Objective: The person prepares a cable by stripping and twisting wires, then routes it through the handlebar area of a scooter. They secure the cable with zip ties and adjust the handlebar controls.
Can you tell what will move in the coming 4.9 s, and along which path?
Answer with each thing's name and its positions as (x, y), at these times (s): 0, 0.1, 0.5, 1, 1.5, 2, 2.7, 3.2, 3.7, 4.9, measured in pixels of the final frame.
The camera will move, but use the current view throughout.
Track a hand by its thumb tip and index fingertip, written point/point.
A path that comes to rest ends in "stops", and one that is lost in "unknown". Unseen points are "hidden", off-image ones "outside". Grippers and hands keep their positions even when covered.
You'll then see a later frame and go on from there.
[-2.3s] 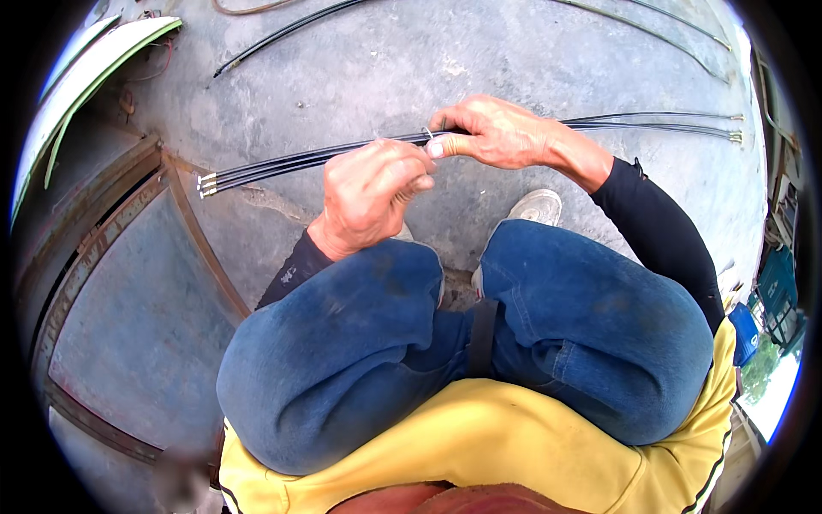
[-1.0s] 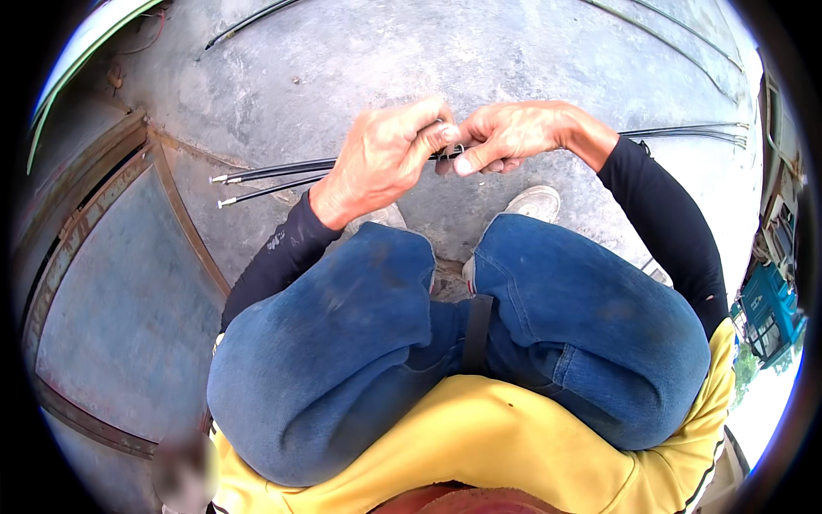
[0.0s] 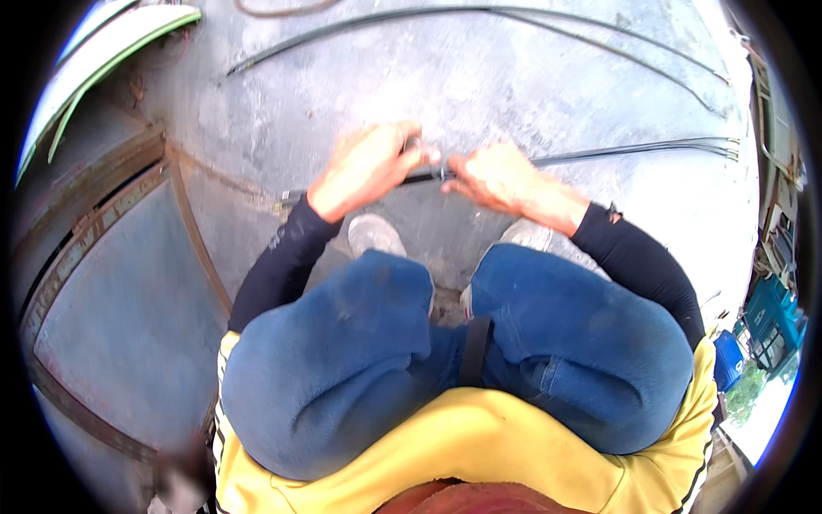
bundle of black control cables: (469, 170) (475, 177) (473, 188) (466, 144) (440, 108) (384, 442) outside outside outside outside
thin grey tie wire: (439, 168) (437, 173) (434, 175) (449, 145) (426, 100) (197, 451) hidden hidden hidden hidden
left hand: (430, 157)/(407, 146) (432, 166)/(410, 155) (437, 151)/(416, 149) (348, 39)/(337, 22) (404, 124)/(418, 110) (210, 469)/(247, 479) unknown
right hand: (446, 189)/(470, 178) (446, 194)/(470, 184) (437, 202)/(462, 193) (450, 161)/(467, 151) (438, 121)/(450, 108) (513, 375)/(519, 362) outside outside outside (165, 501)/(161, 496)

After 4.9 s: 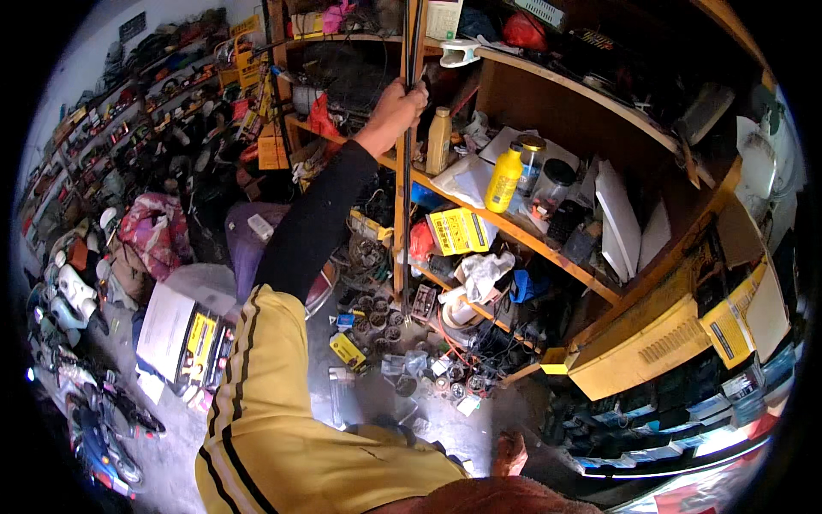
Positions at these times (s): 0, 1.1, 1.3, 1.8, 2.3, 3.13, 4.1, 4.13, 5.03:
bundle of black control cables: (408, 116) (441, 157) (426, 173) (388, 225) (386, 202) (420, 80) (412, 69) (411, 70) (442, 96)
thin grey tie wire: hidden hidden hidden (436, 200) (422, 162) hidden hidden hidden hidden
left hand: (425, 93)/(422, 93) (459, 142)/(466, 130) (451, 172)/(461, 157) (429, 225)/(432, 216) (417, 200)/(421, 203) (430, 57)/(426, 66) (457, 35)/(456, 38) (456, 37)/(455, 39) (451, 71)/(444, 61)
right hand: (503, 439)/(507, 434) (522, 162)/(509, 169) (470, 127)/(465, 148) (445, 202)/(440, 196) (428, 167)/(416, 164) (509, 207)/(503, 203) (524, 247)/(518, 244) (523, 247)/(517, 244) (528, 281)/(524, 276)

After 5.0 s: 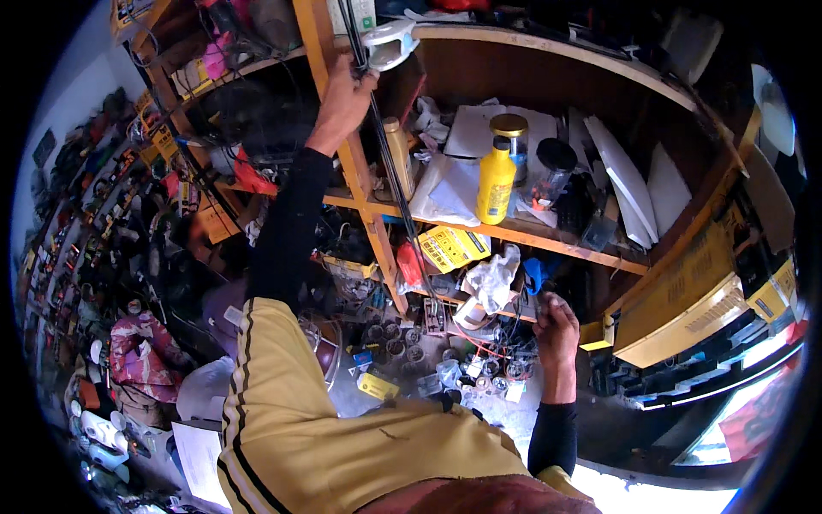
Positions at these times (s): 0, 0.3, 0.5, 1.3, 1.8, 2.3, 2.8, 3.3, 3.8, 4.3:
bundle of black control cables: (372, 103) (370, 114) (388, 147) stops
yellow plastic bottle with black cap: (496, 184) (496, 184) (496, 184) (510, 177) (525, 183) stops
loose white paper sheet: (455, 181) (455, 181) (455, 181) (455, 181) (469, 183) (457, 168) (458, 119) (441, 147) (449, 153) (449, 153)
left hand: (375, 71)/(361, 61) (365, 87)/(348, 66) (374, 122)/(348, 99) (517, 215)/(495, 193) (478, 199)/(453, 178) (449, 182)/(451, 174) (457, 135)/(453, 116) (458, 171)/(442, 149) (490, 191)/(498, 189) (490, 189)/(494, 187)
right hand: (553, 300)/(547, 294) (539, 304)/(535, 296) (541, 307)/(537, 304) (550, 325)/(548, 319) (562, 337)/(560, 331) (551, 340)/(549, 335) (547, 343)/(545, 338) (539, 339)/(537, 336) (529, 332)/(527, 326) (543, 345)/(542, 340)

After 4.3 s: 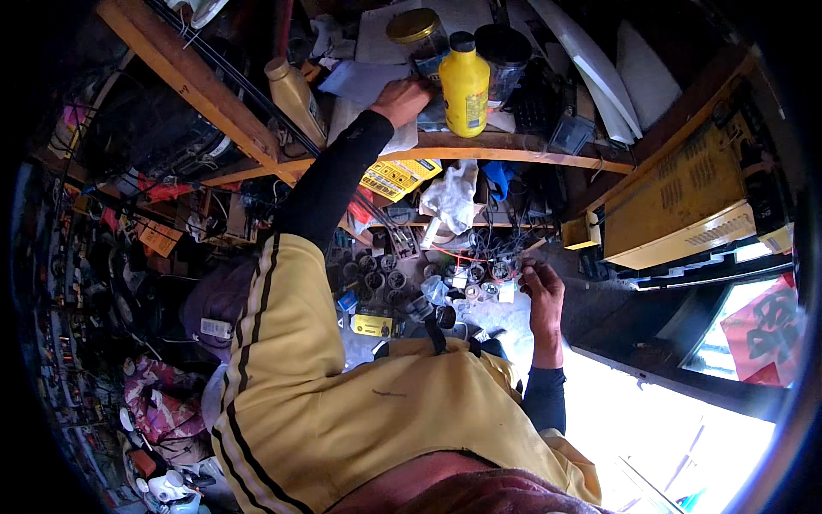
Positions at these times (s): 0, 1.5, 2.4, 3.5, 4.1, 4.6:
white lined notebook: (366, 122) (366, 122) (366, 122) (384, 120) (370, 113) (415, 170)
red pen: hidden hidden hidden (513, 226) (485, 209) hidden
left hand: (422, 98)/(426, 94) (401, 86)/(395, 79) (398, 90)/(386, 86) (393, 124)/(379, 99) (359, 147)/(362, 129) (411, 219)/(414, 191)
right hand: (526, 269)/(524, 263) (534, 288)/(531, 285) (533, 280)/(532, 274) (480, 193)/(483, 184) (462, 195)/(444, 198) (450, 166)/(427, 154)

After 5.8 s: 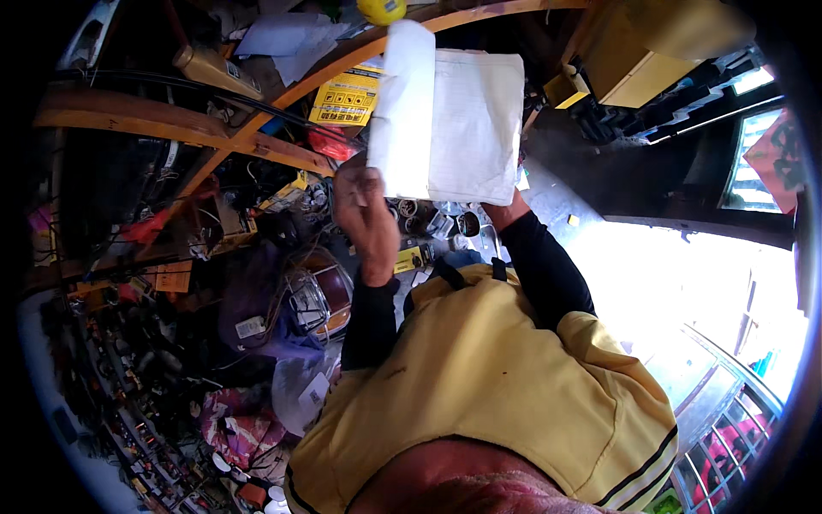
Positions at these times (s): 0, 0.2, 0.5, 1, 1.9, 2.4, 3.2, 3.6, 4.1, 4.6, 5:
white lined notebook: (452, 125) (484, 139) (563, 170) (636, 233) (638, 280) (640, 302) (640, 302) (642, 299) stops
red pen: hidden hidden hidden hidden (703, 340) (684, 347) (681, 341) (685, 332) stops
left hand: (373, 172)/(370, 162) (382, 180)/(370, 171) (564, 228)/(575, 196) (626, 251)/(633, 219) (626, 280)/(629, 258) (627, 303)/(633, 280) (627, 299)/(634, 277) (628, 295)/(634, 275) (628, 294)/(635, 272) (628, 298)/(636, 276) (631, 297)/(639, 277)
right hand: (497, 134)/(466, 117) (532, 148)/(502, 128) (585, 181)/(560, 156) (647, 236)/(633, 214) (701, 305)/(692, 282) (650, 297)/(658, 291) (646, 292)/(654, 288) (649, 284)/(656, 281) stops

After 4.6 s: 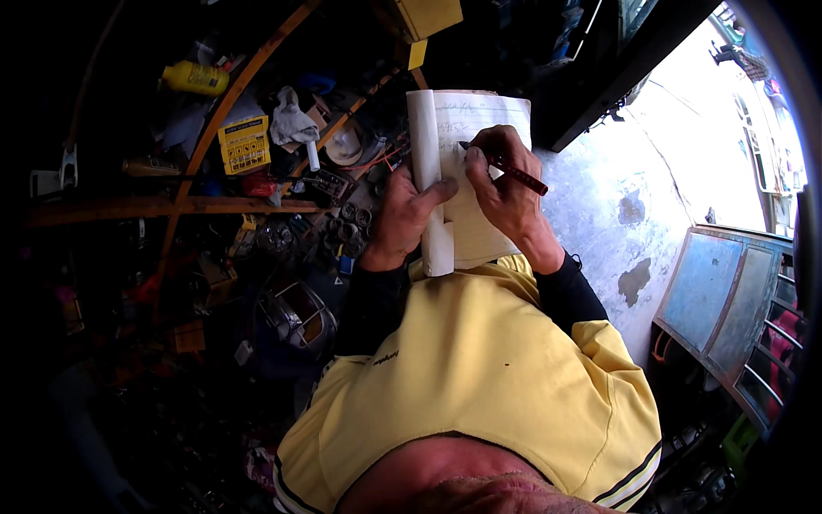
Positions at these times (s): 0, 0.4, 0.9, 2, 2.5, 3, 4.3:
white lined notebook: (470, 177) (472, 175) (466, 170) (207, 136) (189, 131) (189, 131) hidden
red pen: (506, 168) (511, 166) (512, 159) (189, 161) (184, 148) (178, 133) hidden
left hand: (454, 183)/(456, 157) (456, 180)/(460, 156) (453, 175)/(458, 155) (202, 148)/(200, 146) (184, 112)/(180, 106) (333, 152)/(336, 140) (642, 142)/(640, 144)
right hand: (471, 153)/(479, 146) (475, 151)/(484, 143) (474, 147)/(480, 140) (407, 125)/(393, 97) (504, 264)/(507, 253) (516, 304)/(518, 306) (656, 304)/(657, 299)

